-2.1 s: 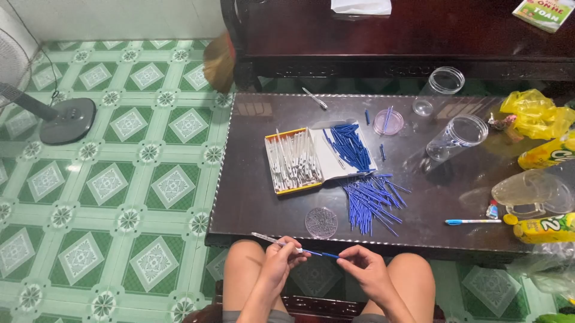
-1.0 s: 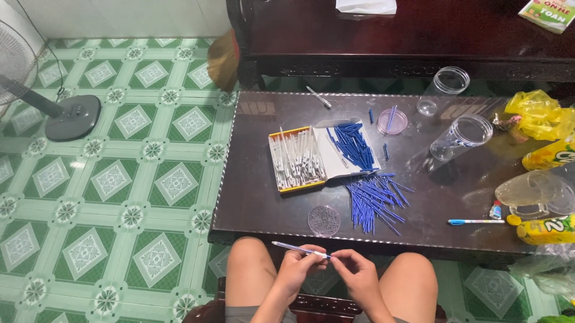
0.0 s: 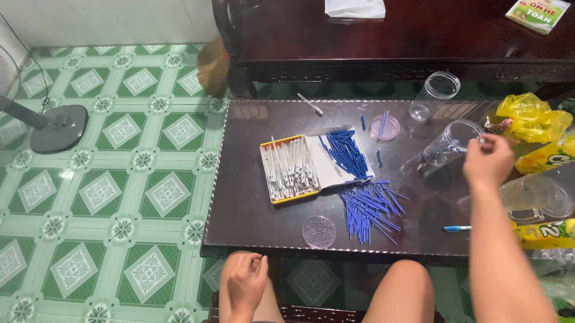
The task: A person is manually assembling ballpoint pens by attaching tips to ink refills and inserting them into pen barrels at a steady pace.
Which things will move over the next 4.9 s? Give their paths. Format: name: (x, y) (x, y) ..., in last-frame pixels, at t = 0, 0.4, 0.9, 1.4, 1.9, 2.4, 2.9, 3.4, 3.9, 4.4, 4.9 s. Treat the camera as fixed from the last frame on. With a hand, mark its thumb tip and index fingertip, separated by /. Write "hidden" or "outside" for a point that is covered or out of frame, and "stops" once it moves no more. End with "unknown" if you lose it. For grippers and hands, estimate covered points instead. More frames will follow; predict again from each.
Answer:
blue ink refill: hidden hidden (384, 235) (371, 259) (336, 253) (326, 241) (324, 249) (330, 253) (333, 253) (345, 258) (353, 263)
left hand: (264, 260)/(261, 261) (271, 260)/(269, 258) (315, 238)/(312, 232) (313, 234)/(315, 232) (309, 232)/(315, 231) (314, 233)/(319, 231) (307, 229)/(310, 228) (312, 235)/(314, 235) (319, 241)/(320, 241) (296, 186)/(291, 184) (285, 178)/(279, 174)
right hand: (475, 142)/(480, 138) (371, 219)/(369, 216) (384, 238)/(385, 240) (370, 257)/(368, 253) (338, 258)/(332, 257) (317, 239)/(314, 241) (327, 251)/(322, 255) (331, 255)/(325, 257) (331, 255)/(326, 252) (344, 260)/(341, 259) (348, 262)/(345, 262)

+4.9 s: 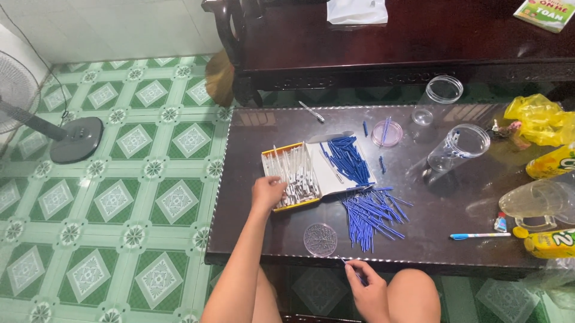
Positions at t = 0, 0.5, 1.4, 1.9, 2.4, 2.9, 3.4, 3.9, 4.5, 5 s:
blue ink refill: (354, 269) (328, 265) (319, 259) (310, 258) (319, 265) (321, 269) (321, 270) (322, 271) hidden hidden
clear pen barrel with white clip: (280, 190) (296, 242) (286, 248) (276, 250) (282, 251) (285, 253) (286, 254) (287, 254) (302, 262) (314, 263)
dark blue pen plunger: hidden hidden hidden (356, 175) (336, 273) (336, 278) (335, 277) (336, 277) (333, 277) (342, 278)
left hand: (285, 183)/(279, 180) (302, 248)/(303, 247) (296, 250)/(295, 248) (286, 252)/(284, 250) (293, 253)/(290, 251) (297, 257)/(294, 255) (298, 257)/(296, 255) (299, 258)/(297, 255) (315, 268)/(315, 264) (327, 271)/(329, 265)
right hand: (349, 268)/(346, 268) (328, 269)/(326, 271) (344, 194)/(343, 191) (351, 176)/(350, 175) (345, 281)/(339, 277) (345, 286)/(339, 283) (344, 286)/(338, 281) (346, 286)/(340, 281) (332, 283)/(332, 274) (331, 279)/(331, 272)

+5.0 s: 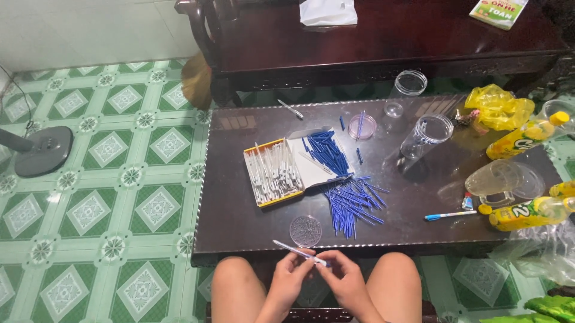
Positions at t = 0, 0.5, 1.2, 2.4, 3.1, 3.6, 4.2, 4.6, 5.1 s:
clear pen barrel with white clip: (301, 253) (445, 133) hidden hidden hidden hidden hidden hidden hidden
blue ink refill: hidden hidden (337, 210) (344, 249) (323, 252) (322, 253) (322, 253) (320, 253) (312, 259)
left hand: (313, 260)/(315, 254) (294, 253)/(297, 250) (305, 236)/(305, 229) (305, 233)/(305, 230) (302, 240)/(300, 237) (298, 239)/(296, 236) (299, 241)/(296, 237) (298, 241)/(296, 238) (306, 250)/(309, 250)
right hand: (318, 266)/(317, 260) (452, 132)/(464, 125) (326, 207)/(334, 211) (358, 261)/(355, 264) (337, 263)/(335, 266) (337, 265)/(335, 269) (338, 263)/(335, 268) (337, 264)/(335, 269) (317, 269)/(317, 275)

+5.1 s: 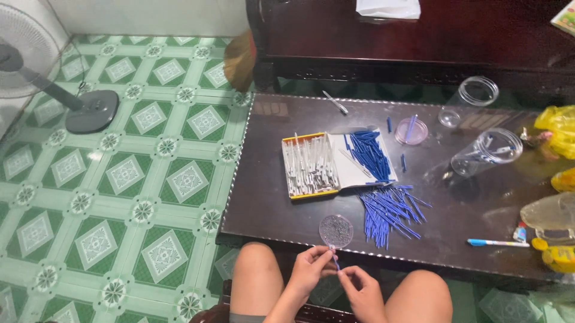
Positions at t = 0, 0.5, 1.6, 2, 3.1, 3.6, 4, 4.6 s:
blue ink refill: (336, 262) (315, 255) (329, 273) (329, 276) (319, 271) (314, 264) (322, 258) (332, 272)
clear pen barrel with white clip: hidden (320, 161) (355, 248) (344, 253) (298, 237) (289, 234) (293, 231) (298, 242)
dark blue pen plunger: hidden hidden hidden hidden hidden (385, 163) (356, 249) (353, 278)
left hand: (332, 252)/(334, 253) (312, 262)/(312, 263) (328, 276)/(329, 276) (330, 281)/(328, 272) (312, 258)/(308, 249) (306, 251)/(301, 244) (309, 247)/(304, 239) (316, 260)/(310, 248)
right hand: (340, 274)/(339, 280) (314, 160)/(322, 158) (346, 257)/(343, 255) (335, 266)/(335, 267) (372, 180)/(370, 180) (381, 164)/(381, 165) (360, 250)/(356, 237) (360, 281)/(363, 280)

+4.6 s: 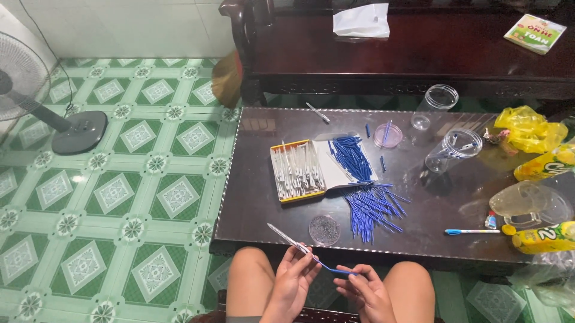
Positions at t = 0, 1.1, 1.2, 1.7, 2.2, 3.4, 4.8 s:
clear pen barrel with white clip: (290, 240) (311, 253) (312, 253) (461, 156) hidden hidden hidden
blue ink refill: hidden hidden hidden hidden hidden (350, 265) (334, 277)
left hand: (308, 256)/(302, 246) (334, 271)/(327, 265) (334, 271)/(328, 266) (322, 267)/(324, 265) (318, 250)/(318, 248) (316, 226)/(317, 227) (330, 277)/(326, 272)
right hand: (351, 275)/(354, 274) (337, 279)/(335, 276) (338, 278)/(336, 274) (481, 173)/(479, 173) (372, 218)/(375, 217) (359, 279)/(353, 270) (334, 281)/(329, 280)

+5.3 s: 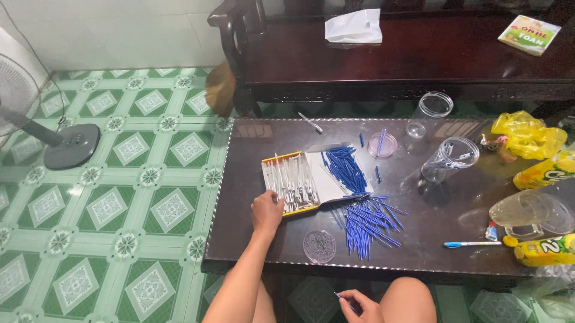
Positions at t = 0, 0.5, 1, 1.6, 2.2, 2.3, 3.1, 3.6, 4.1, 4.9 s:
blue ink refill: (345, 301) (332, 295) (324, 293) (331, 278) (306, 263) (305, 261) (320, 222) (318, 210) (319, 207) (326, 206)
clear pen barrel with white clip: (274, 193) (287, 259) (295, 275) (310, 263) (275, 252) (275, 250) (301, 215) (292, 197) (295, 194) (302, 193)
dark blue pen plunger: hidden hidden hidden hidden (350, 179) (348, 179) (337, 220) (326, 216) (328, 215) (333, 214)
left hand: (283, 199)/(276, 199) (298, 268)/(300, 268) (308, 282)/(305, 284) (328, 279)/(327, 274) (293, 256)/(291, 256) (291, 254)/(290, 254) (307, 216)/(305, 214) (308, 205)/(306, 202) (311, 202)/(310, 201) (317, 201)/(315, 199)
right hand: (341, 300)/(338, 302) (330, 295)/(325, 294) (326, 298)/(322, 298) (337, 267)/(332, 264) (350, 182)/(349, 181) (348, 182)/(347, 181) (346, 215)/(343, 210) (331, 220)/(328, 218) (333, 218)/(329, 215) (339, 217)/(335, 214)

